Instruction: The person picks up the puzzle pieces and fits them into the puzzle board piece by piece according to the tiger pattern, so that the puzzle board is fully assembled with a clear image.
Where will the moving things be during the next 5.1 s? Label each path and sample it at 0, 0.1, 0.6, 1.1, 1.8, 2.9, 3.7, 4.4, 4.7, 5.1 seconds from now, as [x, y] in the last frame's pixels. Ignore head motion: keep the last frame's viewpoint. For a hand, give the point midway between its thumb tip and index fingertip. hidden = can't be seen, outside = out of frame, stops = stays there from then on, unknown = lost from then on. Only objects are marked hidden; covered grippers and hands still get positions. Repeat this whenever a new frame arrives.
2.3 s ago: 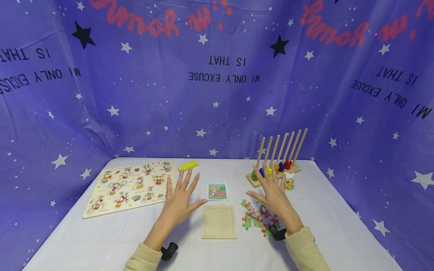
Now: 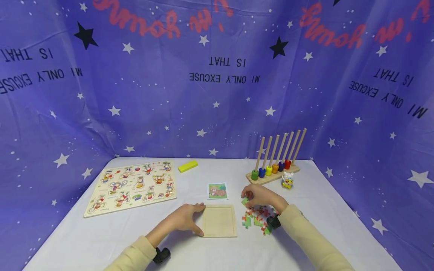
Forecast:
green and orange corner puzzle piece: [245, 202] [245, 201] [244, 201] [235, 205] [222, 210] [211, 213] stops
right hand: [243, 204] [244, 204] [241, 201] [232, 205] [219, 209] [209, 212] [209, 214] [209, 214] [214, 210] [224, 207]

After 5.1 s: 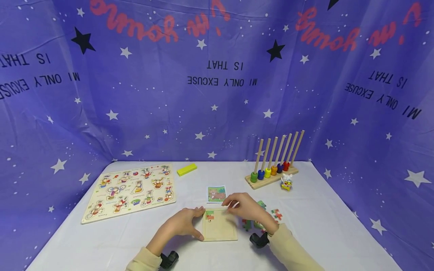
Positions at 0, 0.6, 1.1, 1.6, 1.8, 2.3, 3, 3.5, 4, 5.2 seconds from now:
green and orange edge puzzle piece: [248, 224] [248, 224] [248, 224] [247, 224] [247, 225] [246, 227] [243, 227] [242, 225] [236, 215] [217, 214]
right hand: [224, 210] [238, 211] [244, 219] [244, 224] [245, 226] [245, 226] [243, 228] [244, 226] [237, 214] [218, 213]

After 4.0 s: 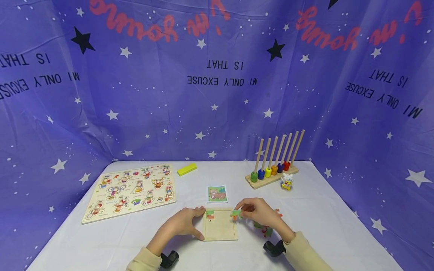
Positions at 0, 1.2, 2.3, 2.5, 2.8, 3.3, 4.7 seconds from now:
green and orange edge puzzle piece: [236, 215] [218, 214] stops
right hand: [237, 214] [218, 213] [219, 216] stops

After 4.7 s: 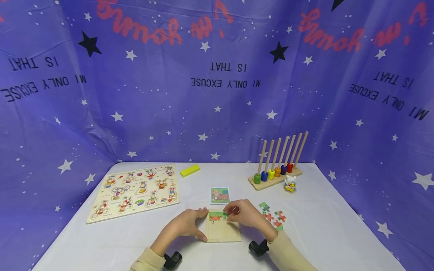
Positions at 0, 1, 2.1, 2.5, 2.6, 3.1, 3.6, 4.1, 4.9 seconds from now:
green and blue corner puzzle piece: [264, 206] [264, 206] [263, 204] [263, 202] [262, 202] [252, 200] [242, 206] [232, 215] [229, 215]
right hand: [225, 217] [262, 202] [261, 206] [263, 200] [262, 198] [251, 198] [241, 205] [231, 213] [229, 215]

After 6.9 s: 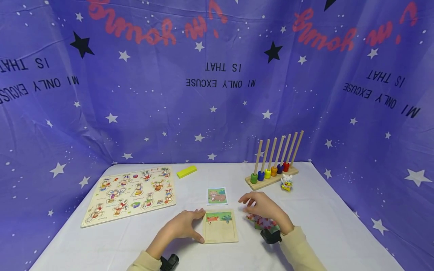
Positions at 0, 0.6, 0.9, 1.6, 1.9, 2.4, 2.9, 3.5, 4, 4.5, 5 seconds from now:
orange tiger face puzzle piece: [251, 218] [251, 216] [250, 216] [247, 214] [243, 211] [235, 215] [227, 219] [214, 224] stops
right hand: [241, 207] [250, 215] [250, 215] [249, 214] [244, 210] [234, 214] [226, 217] [213, 223] [210, 224] stops

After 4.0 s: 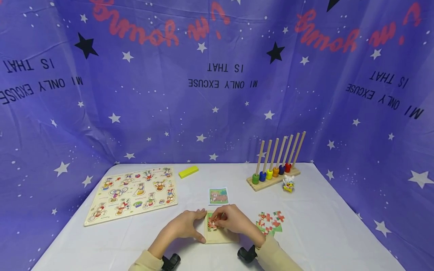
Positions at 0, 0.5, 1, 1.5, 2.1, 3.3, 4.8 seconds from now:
right hand: [212, 224] [212, 227] [212, 227] [212, 228] [211, 228] [234, 216] [263, 216]

